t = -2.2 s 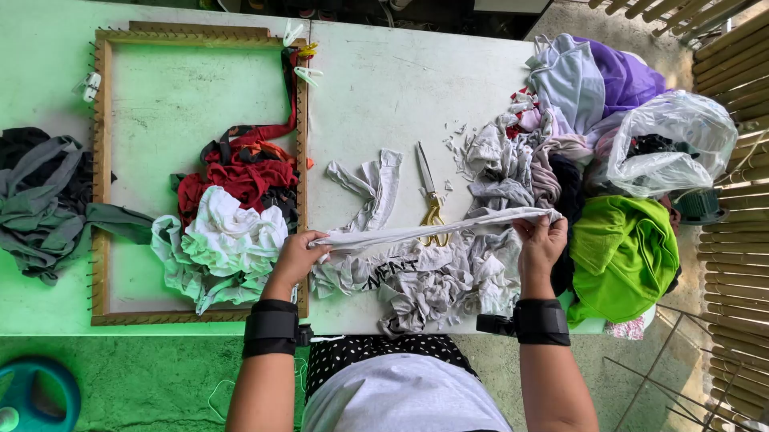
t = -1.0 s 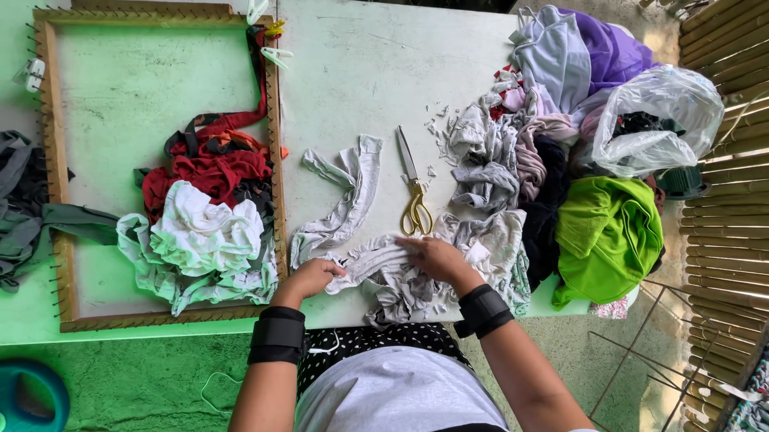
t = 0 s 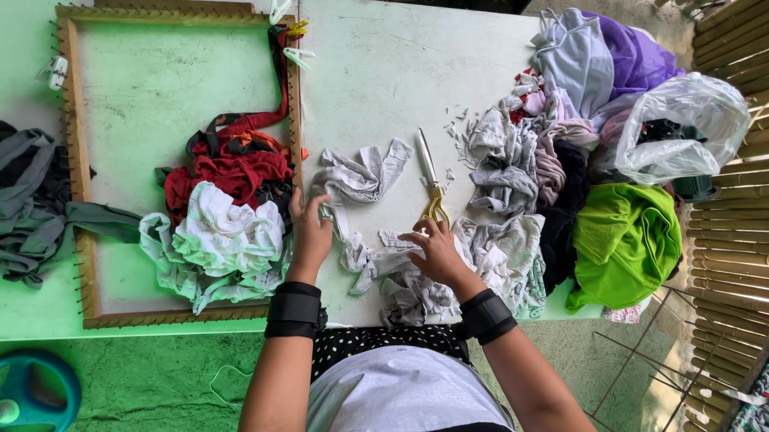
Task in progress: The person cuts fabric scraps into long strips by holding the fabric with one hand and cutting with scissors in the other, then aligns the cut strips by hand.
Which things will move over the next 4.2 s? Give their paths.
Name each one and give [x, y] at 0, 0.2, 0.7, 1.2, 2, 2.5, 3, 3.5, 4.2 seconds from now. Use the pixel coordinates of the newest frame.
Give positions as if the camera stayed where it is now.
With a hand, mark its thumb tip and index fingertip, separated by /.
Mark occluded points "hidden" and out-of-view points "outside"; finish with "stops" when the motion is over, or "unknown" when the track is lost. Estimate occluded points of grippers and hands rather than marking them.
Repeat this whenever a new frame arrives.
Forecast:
long light gray fabric strip: [379, 262] [376, 260] [374, 257] [372, 258] [371, 257] [365, 250] [370, 246] [378, 236] [385, 248]
left hand: [324, 220]/[327, 196] [334, 245]/[333, 228] [341, 256]/[338, 236] [341, 251]/[332, 235] [340, 256]/[335, 231] [337, 253]/[341, 234] [337, 245]/[346, 222] [343, 254]/[347, 229] [338, 235]/[330, 234]
right hand: [411, 258]/[401, 240] [407, 265]/[396, 238] [411, 263]/[395, 237] [408, 262]/[391, 239] [410, 253]/[394, 236] [391, 246]/[377, 232] [385, 228]/[386, 220] [407, 240]/[413, 217] [422, 254]/[426, 238]

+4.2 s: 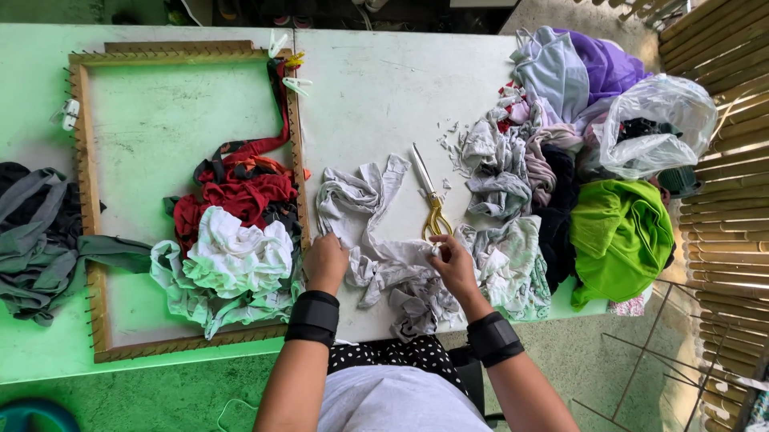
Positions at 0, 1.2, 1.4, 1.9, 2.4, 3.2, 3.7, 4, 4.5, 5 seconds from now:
long light gray fabric strip: [390, 256] [393, 247] [400, 246] [400, 250] [384, 249] [387, 237] [388, 234] [394, 245] [402, 243] [409, 250]
left hand: [343, 246]/[336, 246] [393, 255]/[403, 227] [377, 240]/[371, 218] [379, 221]/[377, 219] [377, 234]/[372, 222] [390, 243]/[389, 233] [381, 233]/[372, 229] [385, 245]/[377, 244] [377, 235]/[373, 231] [407, 248]/[402, 245]
right hand: [428, 258]/[430, 243] [403, 250]/[405, 220] [420, 248]/[422, 221] [431, 253]/[431, 231] [392, 234]/[393, 234] [405, 224]/[402, 234] [400, 232]/[405, 232] [407, 235]/[408, 228] [429, 250]/[429, 222] [415, 263]/[429, 218]

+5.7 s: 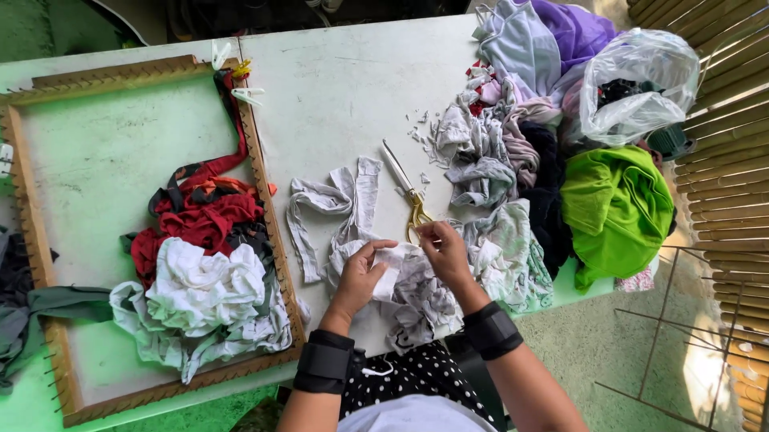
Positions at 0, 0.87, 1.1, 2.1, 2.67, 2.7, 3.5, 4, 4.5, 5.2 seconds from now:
gold-handled scissors: [412, 196] [412, 195] [419, 207] [430, 286] [432, 260] [433, 257] [433, 224] [429, 189] [426, 181] [434, 221]
long light gray fabric strip: [390, 264] [380, 261] [379, 261] [369, 247] [379, 249] [380, 247] [389, 246] [400, 240] [403, 241] [396, 231]
left hand: [387, 266]/[396, 245] [376, 252]/[382, 236] [373, 261]/[380, 250] [373, 257]/[382, 222] [386, 250]/[394, 233] [387, 250]/[395, 234] [392, 238]/[394, 233] [402, 232]/[400, 227] [408, 231]/[405, 227] [396, 211]/[394, 208]
right hand: [422, 237]/[417, 229] [424, 228]/[426, 201] [434, 243]/[430, 211] [466, 313]/[438, 278] [464, 292]/[433, 266] [464, 290]/[433, 265] [447, 264]/[432, 242] [412, 235]/[424, 186] [414, 229]/[424, 192] [433, 271]/[435, 233]

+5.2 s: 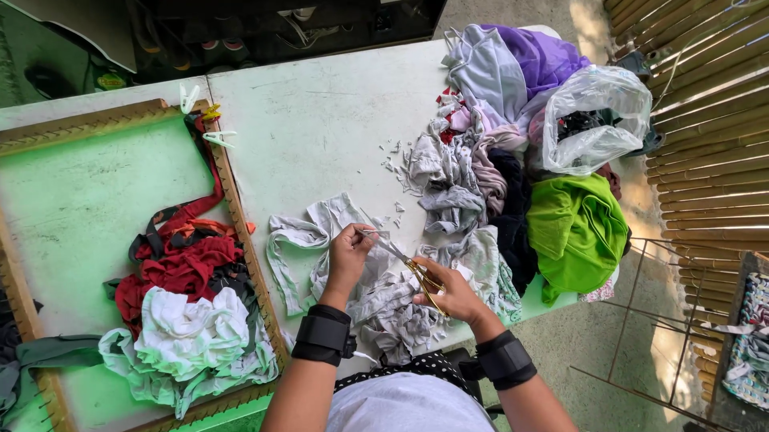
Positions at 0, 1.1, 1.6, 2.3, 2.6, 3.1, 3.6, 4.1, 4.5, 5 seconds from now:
gold-handled scissors: [408, 262] [405, 254] [398, 245] [377, 218] [383, 216] [377, 222] [364, 228] [370, 224] [388, 210] [385, 208]
long light gray fabric strip: [376, 257] [386, 253] [376, 258] [367, 267] [366, 266] [369, 261] [360, 270] [369, 270] [373, 263] [339, 288]
left hand: [376, 236]/[373, 233] [383, 233]/[384, 230] [370, 237]/[371, 236] [376, 268]/[365, 255] [362, 256]/[363, 251] [365, 257]/[363, 254] [356, 260]/[351, 253] [369, 262]/[364, 259] [384, 280]/[381, 265] [313, 329]/[310, 318]
right hand: [412, 302]/[415, 259] [404, 290]/[409, 260] [395, 282]/[400, 255] [369, 256]/[380, 225] [375, 255]/[385, 224] [375, 261]/[383, 216] [369, 267]/[370, 229] [371, 263]/[377, 226] [381, 251]/[394, 215] [378, 242]/[390, 211]

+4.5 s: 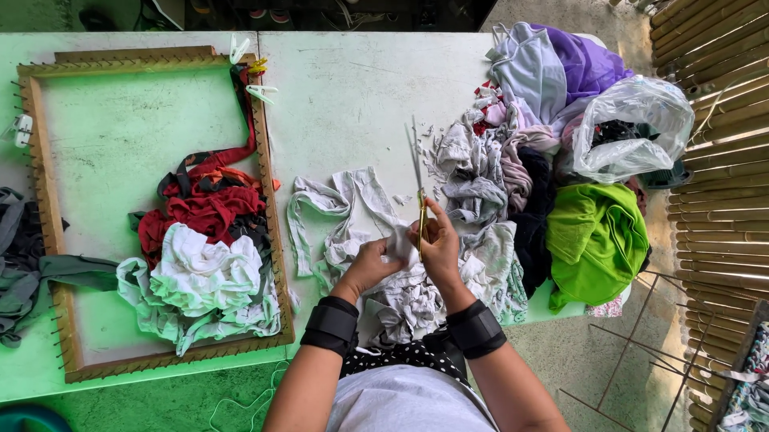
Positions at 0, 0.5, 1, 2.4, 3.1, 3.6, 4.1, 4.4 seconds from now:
gold-handled scissors: [421, 194] [416, 193] [382, 208] [408, 251] [406, 246] [406, 231] [427, 200] [482, 196]
long light gray fabric strip: [398, 244] [355, 265] [363, 268] [384, 261] [391, 258] [389, 262] [398, 249] [402, 253]
left hand: [406, 262]/[404, 248] [328, 300]/[325, 290] [382, 259]/[381, 224] [382, 231]/[382, 229] [386, 230]/[388, 228] [391, 236]/[389, 235] [404, 263]/[397, 241] [357, 279]/[356, 274]
right hand: [407, 233]/[425, 200] [405, 225]/[420, 197] [382, 249]/[389, 214] [408, 291]/[415, 253] [402, 284]/[410, 251] [401, 269]/[409, 243] [411, 234]/[423, 203] [458, 226]/[475, 201]

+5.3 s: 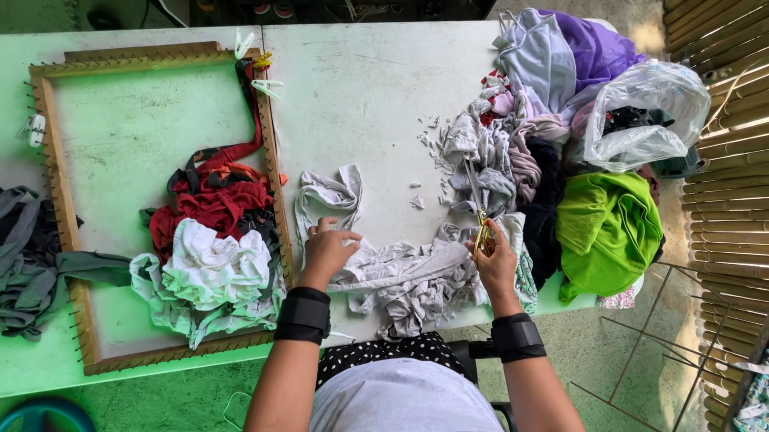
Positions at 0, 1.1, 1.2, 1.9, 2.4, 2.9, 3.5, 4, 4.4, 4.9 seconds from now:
gold-handled scissors: [479, 214] [420, 207] [410, 206] [408, 208] [404, 236] [431, 215] [447, 216] [458, 227] [442, 239] [422, 272]
long light gray fabric strip: [402, 266] [388, 272] stops
wide light gray fabric strip: [346, 210] [377, 213] [373, 208] [386, 224] [398, 226] [381, 225] [410, 202] [415, 201] [389, 208] [369, 217]
left hand: [357, 247]/[356, 238] [368, 224]/[366, 223] [369, 224]/[366, 223] [390, 270]/[391, 263] [381, 222]/[383, 210] [366, 234]/[370, 235] [399, 213]/[393, 208] [397, 211]/[392, 212] [373, 220]/[371, 195] [354, 237]/[358, 213]
right hand: [473, 243]/[488, 219] [413, 239]/[425, 214] [405, 241]/[415, 213] [402, 243]/[412, 217] [405, 273]/[408, 240] [424, 250]/[433, 221] [440, 251]/[452, 225] [451, 263]/[461, 238] [449, 271]/[447, 244] [440, 307]/[427, 274]

